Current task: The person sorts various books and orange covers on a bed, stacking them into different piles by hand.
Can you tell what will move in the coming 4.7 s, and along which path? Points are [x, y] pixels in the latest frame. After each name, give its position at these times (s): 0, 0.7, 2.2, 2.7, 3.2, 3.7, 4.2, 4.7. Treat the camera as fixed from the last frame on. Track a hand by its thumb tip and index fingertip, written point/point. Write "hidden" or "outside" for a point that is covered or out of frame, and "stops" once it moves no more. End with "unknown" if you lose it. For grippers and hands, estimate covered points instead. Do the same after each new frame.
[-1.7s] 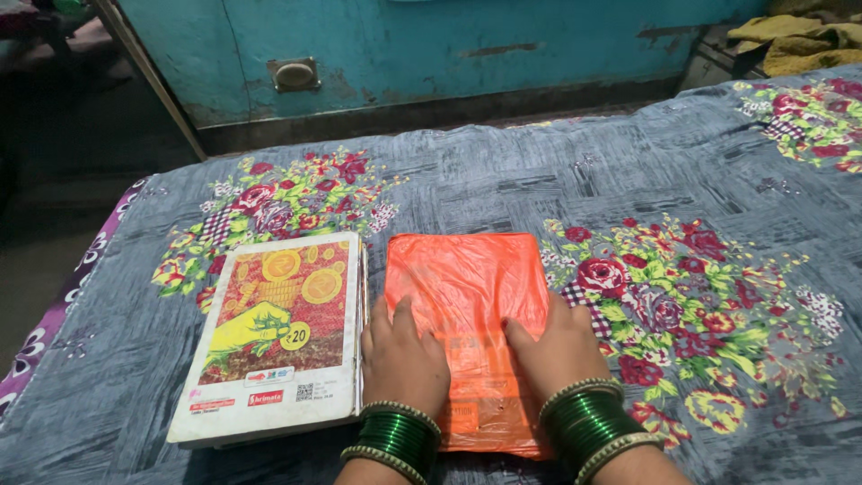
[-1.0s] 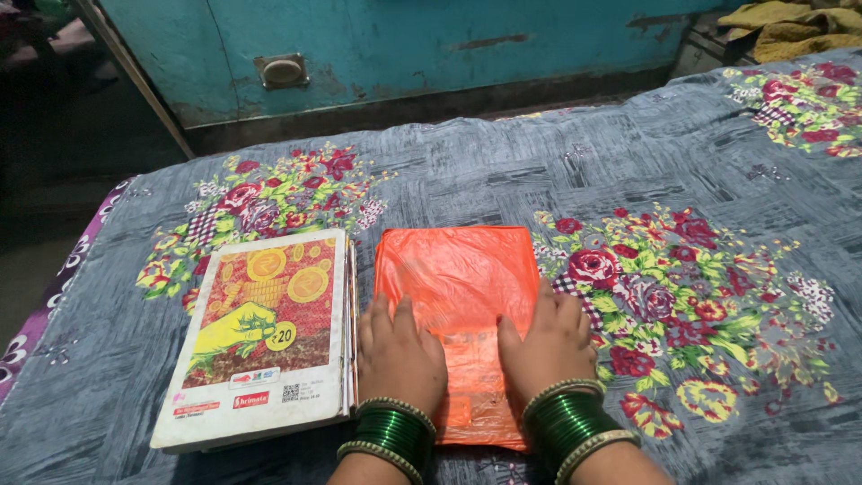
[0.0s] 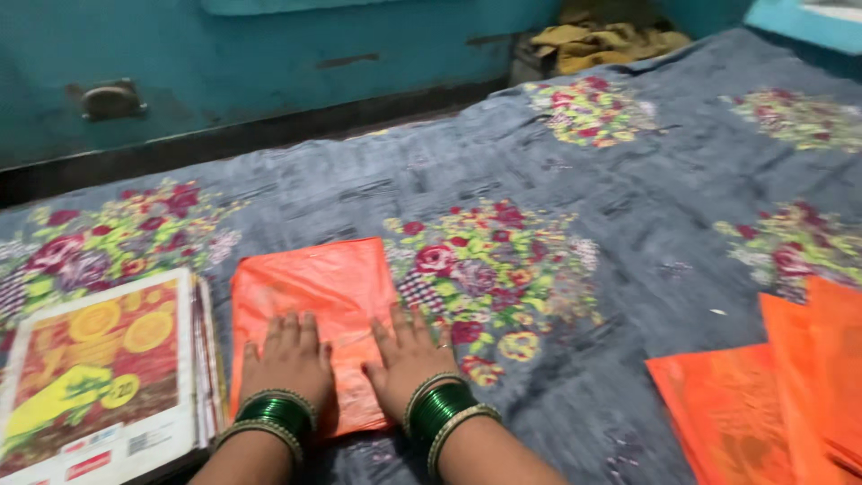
orange-covered Hindi book with round artwork: [842, 357] [842, 357] [842, 357] outside [834, 375] [748, 349] [622, 301] [572, 279]
left hand: [327, 346]/[308, 313] [586, 349]/[570, 312] [845, 390]/[826, 349] [844, 395]/[819, 353] [824, 382]/[792, 353] [718, 347]/[696, 351] [622, 309]/[633, 335] [543, 301]/[557, 324]
right hand: [367, 366]/[378, 316] [664, 353]/[707, 300] [823, 405]/outside [852, 407]/outside [847, 371]/[844, 358] [788, 336]/[779, 310] [801, 287]/[767, 251] [747, 307]/[714, 266]

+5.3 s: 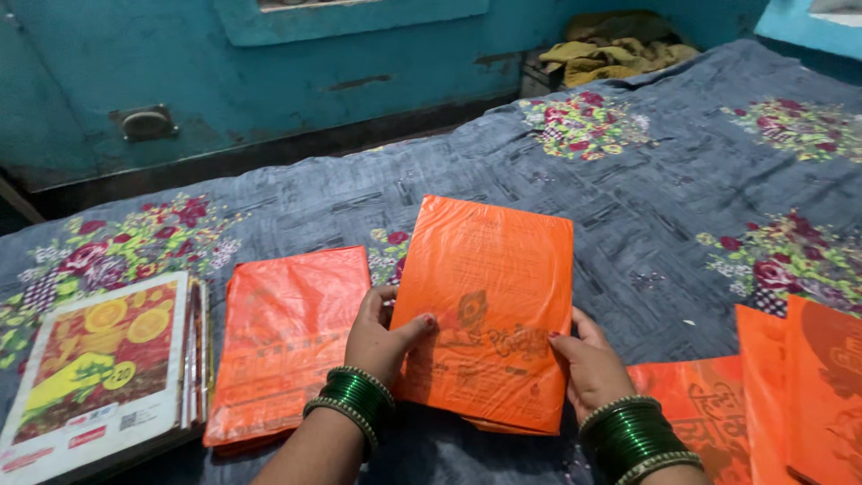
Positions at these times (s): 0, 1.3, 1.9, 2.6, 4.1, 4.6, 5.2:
orange-covered Hindi book with round artwork: [488, 310] [296, 320] [299, 324] [298, 330] [312, 331] stops
left hand: [430, 316]/[413, 294] [246, 342]/[214, 306] [250, 347]/[228, 314] [251, 358]/[232, 319] [266, 302]/[213, 293] [261, 309]/[210, 313] [269, 323]/[205, 314]
right hand: [552, 334]/[545, 305] [346, 306]/[357, 280] [345, 315]/[367, 293] [342, 324]/[368, 297] [342, 298]/[376, 277] [333, 302]/[367, 274] [331, 306]/[366, 275]

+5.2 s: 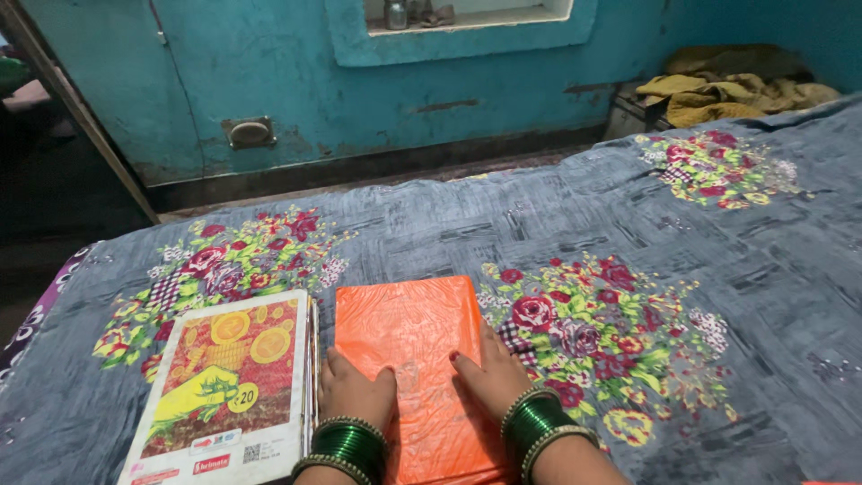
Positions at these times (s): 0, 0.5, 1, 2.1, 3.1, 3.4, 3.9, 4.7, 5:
left hand: [389, 367]/[324, 348] [461, 401]/[418, 350] [720, 447]/[664, 359] outside outside outside outside [838, 450]/outside [786, 410]/[789, 433]
right hand: [457, 357]/[490, 322] [480, 396]/[503, 344] [781, 479]/[810, 408] outside outside outside outside outside outside

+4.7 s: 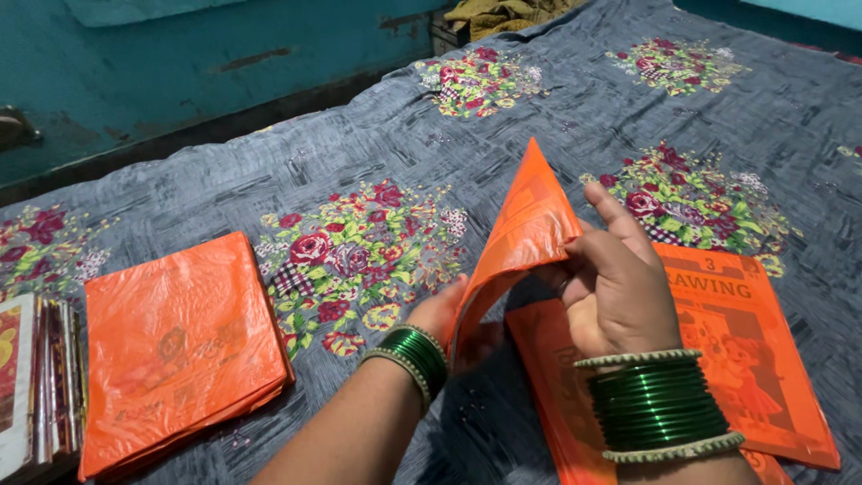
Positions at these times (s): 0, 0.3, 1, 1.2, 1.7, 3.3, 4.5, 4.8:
orange-covered English Grammar book: [519, 242] [497, 249] [425, 313] [414, 288] [378, 267] [364, 264] [356, 205] [306, 272]
left hand: [463, 276]/[496, 300] [419, 257]/[435, 274] [358, 318]/[337, 289] [341, 299]/[326, 271] [291, 272]/[296, 250] [230, 290]/[232, 273] [281, 285]/[282, 256] [189, 261]/[207, 244]
right hand: [578, 238]/[589, 189] [567, 268]/[561, 214] [483, 296]/[474, 291] [470, 271]/[462, 264] [442, 238]/[439, 231] [387, 258]/[368, 224] [379, 223]/[325, 230] [378, 275]/[370, 264]

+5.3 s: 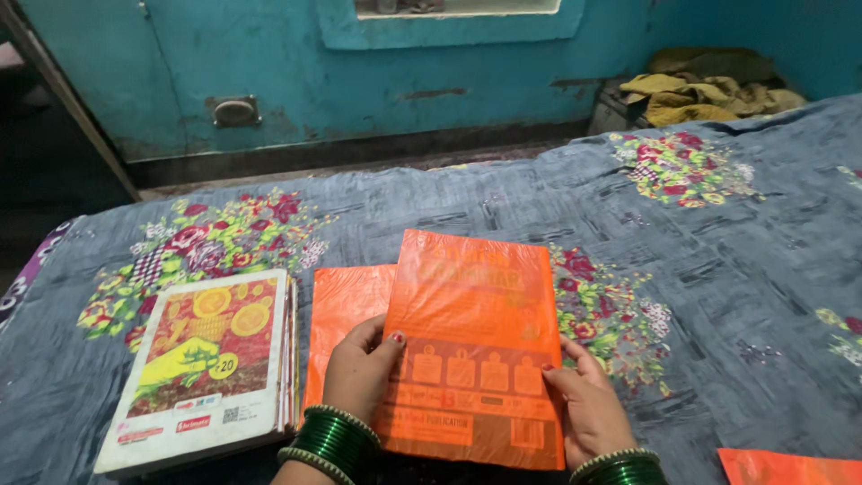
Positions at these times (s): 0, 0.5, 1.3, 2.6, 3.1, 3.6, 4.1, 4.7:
orange-covered English Grammar book: [471, 348] [393, 342] [391, 353] stops
left hand: [399, 336]/[403, 321] [315, 337]/[306, 327] [327, 365]/[313, 333] [387, 361]/[359, 327] [435, 401]/[411, 357] [744, 479]/[709, 408] outside outside
right hand: [548, 368]/[550, 337] [449, 339]/[451, 317] [437, 343]/[452, 338] [402, 361]/[426, 319] [475, 425]/[491, 355] outside/[848, 413] outside outside

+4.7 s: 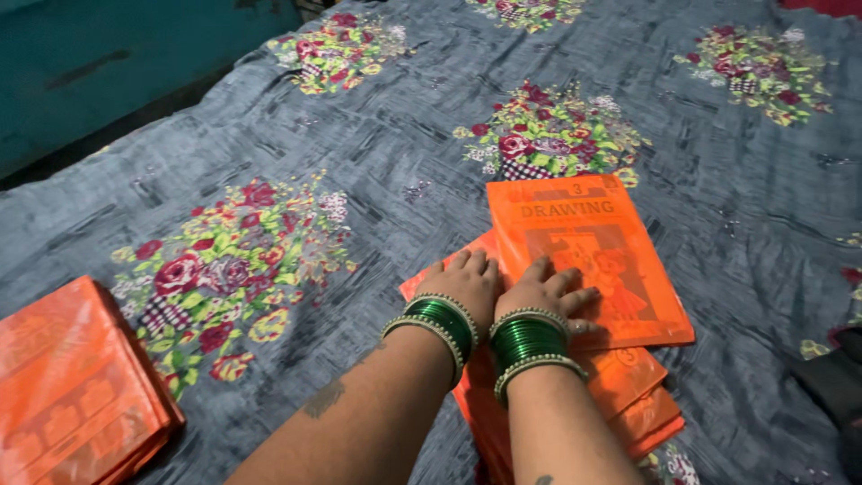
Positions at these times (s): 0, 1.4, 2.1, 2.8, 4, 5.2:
orange-covered Drawing book: [586, 261] [412, 169] [309, 268] [230, 302] [116, 366] [151, 372]
left hand: [490, 293]/[489, 258] [342, 221]/[345, 219] [156, 283]/[156, 292] outside outside outside
right hand: [498, 276]/[550, 255] [387, 208]/[385, 160] [319, 282]/[312, 260] [220, 315]/[221, 299] outside/[10, 330] [30, 378]/[80, 345]

